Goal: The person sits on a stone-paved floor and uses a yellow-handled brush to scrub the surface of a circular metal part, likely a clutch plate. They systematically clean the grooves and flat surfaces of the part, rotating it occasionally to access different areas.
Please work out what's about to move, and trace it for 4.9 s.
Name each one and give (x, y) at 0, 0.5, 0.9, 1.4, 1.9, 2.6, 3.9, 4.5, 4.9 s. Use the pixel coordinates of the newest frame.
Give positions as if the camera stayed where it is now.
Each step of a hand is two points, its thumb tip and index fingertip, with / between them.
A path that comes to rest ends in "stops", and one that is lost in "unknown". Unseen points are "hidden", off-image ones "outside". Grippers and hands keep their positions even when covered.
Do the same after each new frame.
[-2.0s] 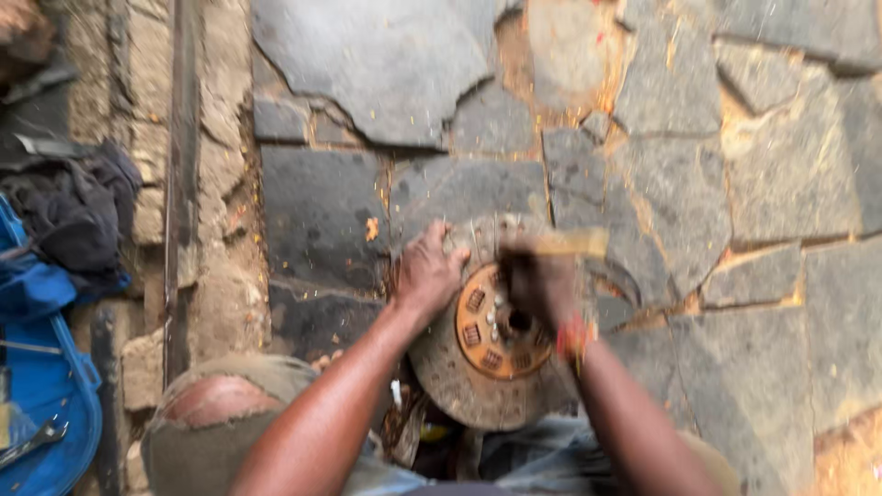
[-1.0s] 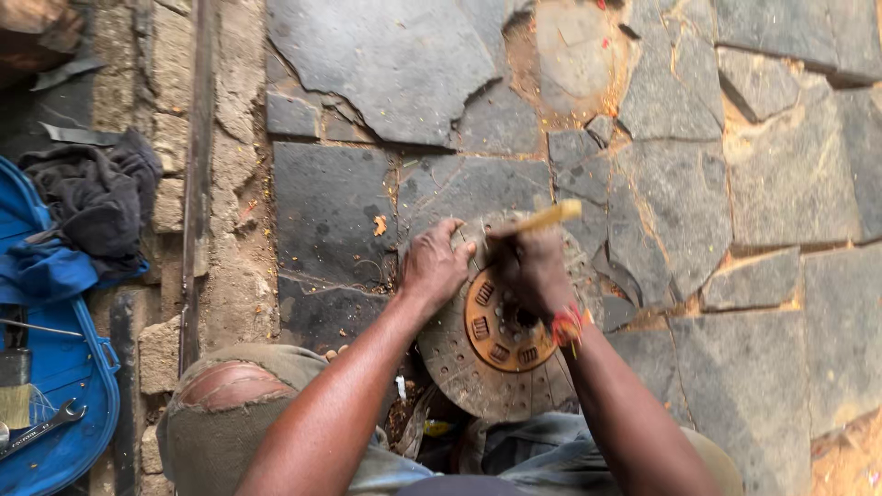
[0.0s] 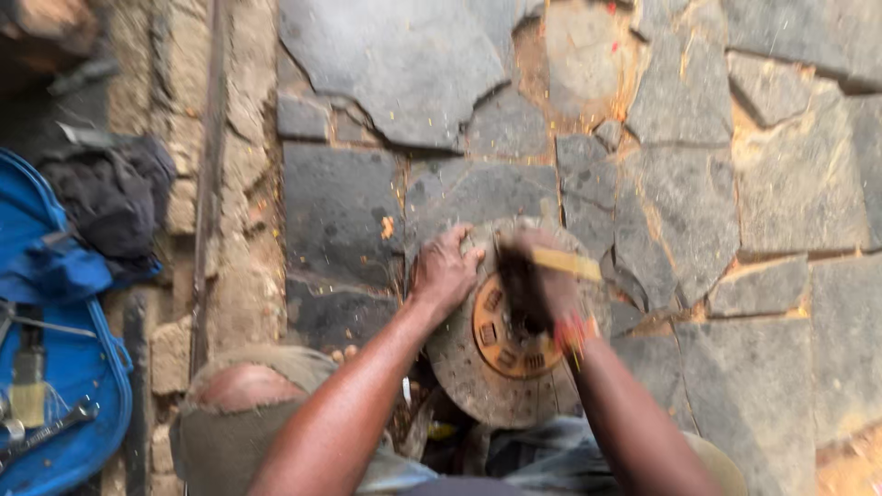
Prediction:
yellow-handled scraping tool: (551, 258) (577, 238) (545, 229) (564, 216) (564, 205) (545, 196) (569, 249) (572, 239) (566, 246)
right hand: (507, 255)/(508, 244) (518, 253)/(516, 246) (507, 226)/(507, 230) (512, 229)/(511, 226) (512, 231)/(508, 227) (516, 234)/(510, 232) stops

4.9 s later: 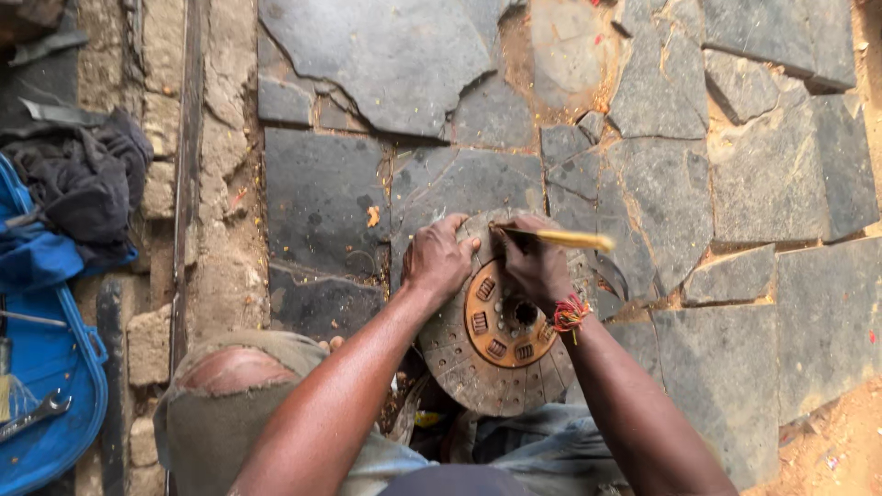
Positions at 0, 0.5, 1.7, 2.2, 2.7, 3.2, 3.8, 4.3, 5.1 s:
round clutch plate: (513, 311) (511, 309) (516, 310) (511, 305) (503, 304) (516, 300) (516, 300) (501, 298) (502, 297)
yellow-handled scraping tool: (554, 236) (533, 232) (554, 248) (525, 249) (521, 269) (500, 302) (436, 329) (398, 238) (393, 271)
left hand: (472, 244)/(464, 225) (473, 239)/(462, 220) (454, 223)/(460, 237) (454, 229)/(458, 226) (440, 226)/(448, 224) (478, 251)/(462, 268) (486, 315)/(475, 287) (450, 236)/(447, 235) (454, 248)/(447, 251)
right hand: (503, 232)/(505, 227) (494, 229)/(500, 229) (494, 243)/(493, 239) (483, 255)/(485, 248) (479, 255)/(482, 245) (499, 298)/(498, 278) (477, 313)/(493, 300) (517, 251)/(549, 222) (504, 259)/(536, 226)

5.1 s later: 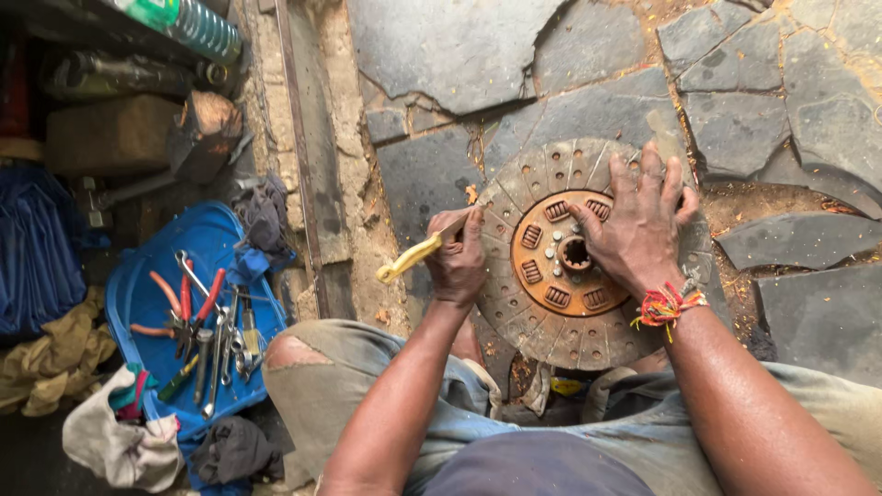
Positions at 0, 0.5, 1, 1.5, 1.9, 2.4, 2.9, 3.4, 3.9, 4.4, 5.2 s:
round clutch plate: (579, 254) (577, 255) (580, 258) (587, 252) (590, 251) (588, 255) (562, 244) (587, 238) (585, 237) (592, 241) (598, 238)
yellow-handled scraping tool: (423, 248) (426, 247) (445, 258) (426, 253) (456, 264) (437, 191) (527, 221) (535, 215) (528, 233) (574, 179) (541, 220)
left hand: (482, 215)/(483, 219) (485, 215)/(483, 226) (495, 226)/(493, 226) (481, 219)/(481, 222) (479, 230)/(486, 221) (485, 218)/(477, 242) (482, 215)/(475, 206) (505, 201)/(514, 203) (510, 199)/(518, 202) (514, 199)/(520, 201) (518, 198)/(525, 201)
right hand: (572, 212)/(616, 161) (566, 213)/(616, 159) (569, 212)/(616, 157) (575, 213)/(623, 155) (578, 212)/(624, 155) (568, 215)/(610, 157) (486, 213)/(484, 201) (492, 214)/(485, 204) (488, 217)/(474, 203) (517, 199)/(518, 200) (502, 222)/(500, 207)

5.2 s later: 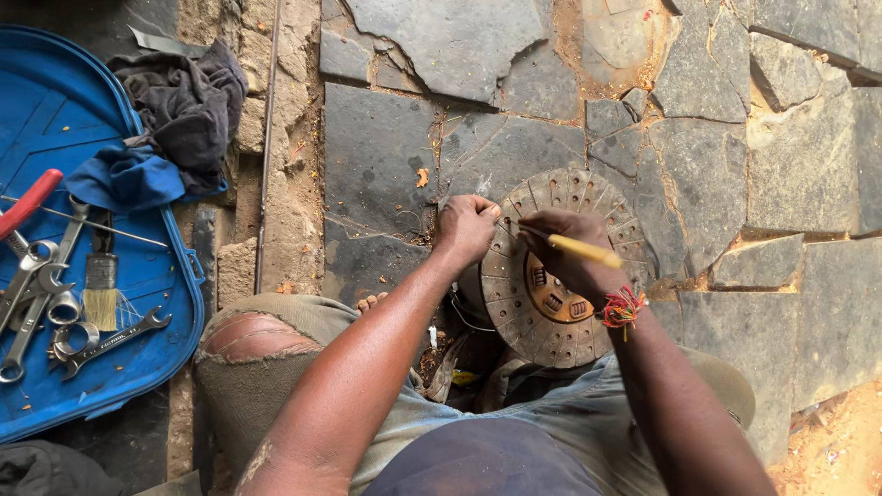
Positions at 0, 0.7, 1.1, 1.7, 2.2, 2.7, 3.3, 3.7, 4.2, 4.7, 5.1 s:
yellow-handled scraping tool: (571, 245) (557, 241) (545, 204) (601, 190) (586, 219) (580, 228) (571, 236) (581, 231) (569, 229) (588, 169) (582, 186)
right hand: (524, 235)/(521, 220) (530, 236)/(508, 221) (510, 220)/(514, 225) (531, 204)/(528, 211) (526, 221)/(523, 215) (520, 229)/(514, 221) (522, 223)/(520, 214) (520, 225)/(516, 217) (517, 224)/(517, 217) (521, 207)/(517, 215) (523, 210)/(519, 209)

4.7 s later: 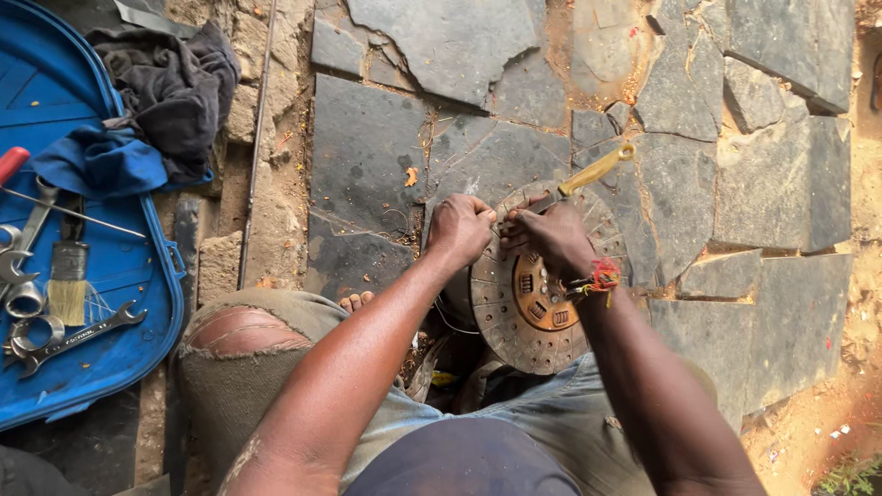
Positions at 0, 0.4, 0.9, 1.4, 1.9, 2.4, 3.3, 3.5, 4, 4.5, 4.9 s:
round clutch plate: (550, 277) (550, 272) (550, 276) (546, 276) (544, 281) (542, 275) (559, 269) (558, 266) (585, 269) (578, 271) (575, 272)
yellow-handled scraping tool: (580, 179) (574, 195) (614, 242) (580, 226) (561, 237) (602, 230) (597, 226) (606, 223) (567, 235) (535, 229) (492, 205)
left hand: (492, 216)/(490, 221) (491, 214)/(492, 218) (489, 212)/(488, 215) (483, 214)/(481, 218) (485, 219)/(483, 224) (481, 218)/(482, 224) (497, 221)/(496, 225) (498, 220)/(498, 224) (554, 253)/(570, 223) (545, 232)/(560, 224) (528, 211)/(531, 206)
right hand: (514, 213)/(508, 221) (516, 217)/(512, 216) (541, 239)/(535, 237) (520, 237)/(516, 230) (525, 244)/(514, 239) (536, 229)/(526, 236) (545, 228)/(545, 225) (545, 229)/(541, 226) (557, 229)/(541, 220) (555, 246)/(589, 215) (530, 249)/(573, 213)

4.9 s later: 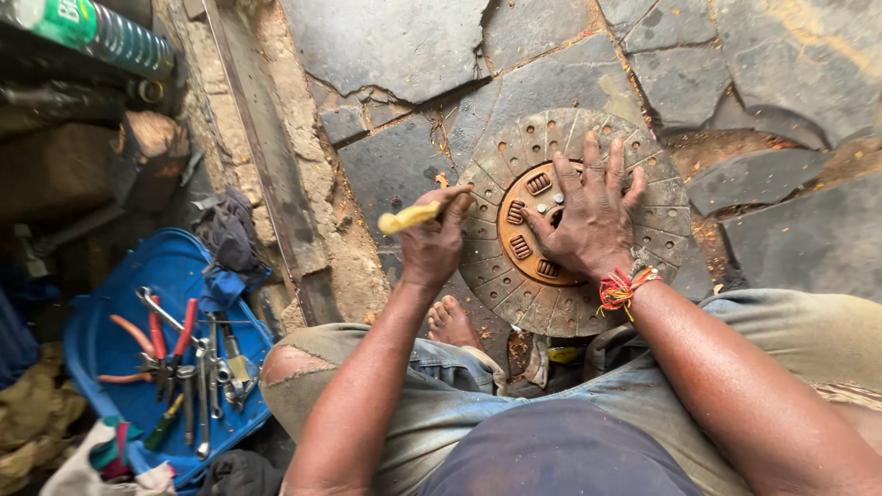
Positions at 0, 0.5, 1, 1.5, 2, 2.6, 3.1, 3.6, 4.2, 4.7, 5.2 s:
round clutch plate: (568, 222) (574, 222) (573, 224) (572, 227) (571, 227) (535, 222) (549, 206) (555, 206) stops
yellow-handled scraping tool: (419, 214) (465, 263) (409, 169) (412, 218) (432, 200) (570, 213) (535, 204) (536, 202) (541, 220) (528, 220) (540, 220)
left hand: (464, 196)/(467, 188) (485, 218)/(492, 207) (453, 185)/(459, 185) (462, 202)/(468, 195) (467, 228)/(469, 239) (493, 259)/(498, 263) (464, 223)/(464, 216) (472, 224)/(470, 217) stops
right hand: (529, 214)/(558, 153) (524, 216)/(556, 153) (521, 217)/(554, 157) (524, 220)/(555, 158) (527, 215)/(558, 151) (513, 241)/(514, 239) (486, 220)/(485, 211) (486, 216)/(495, 216) stops

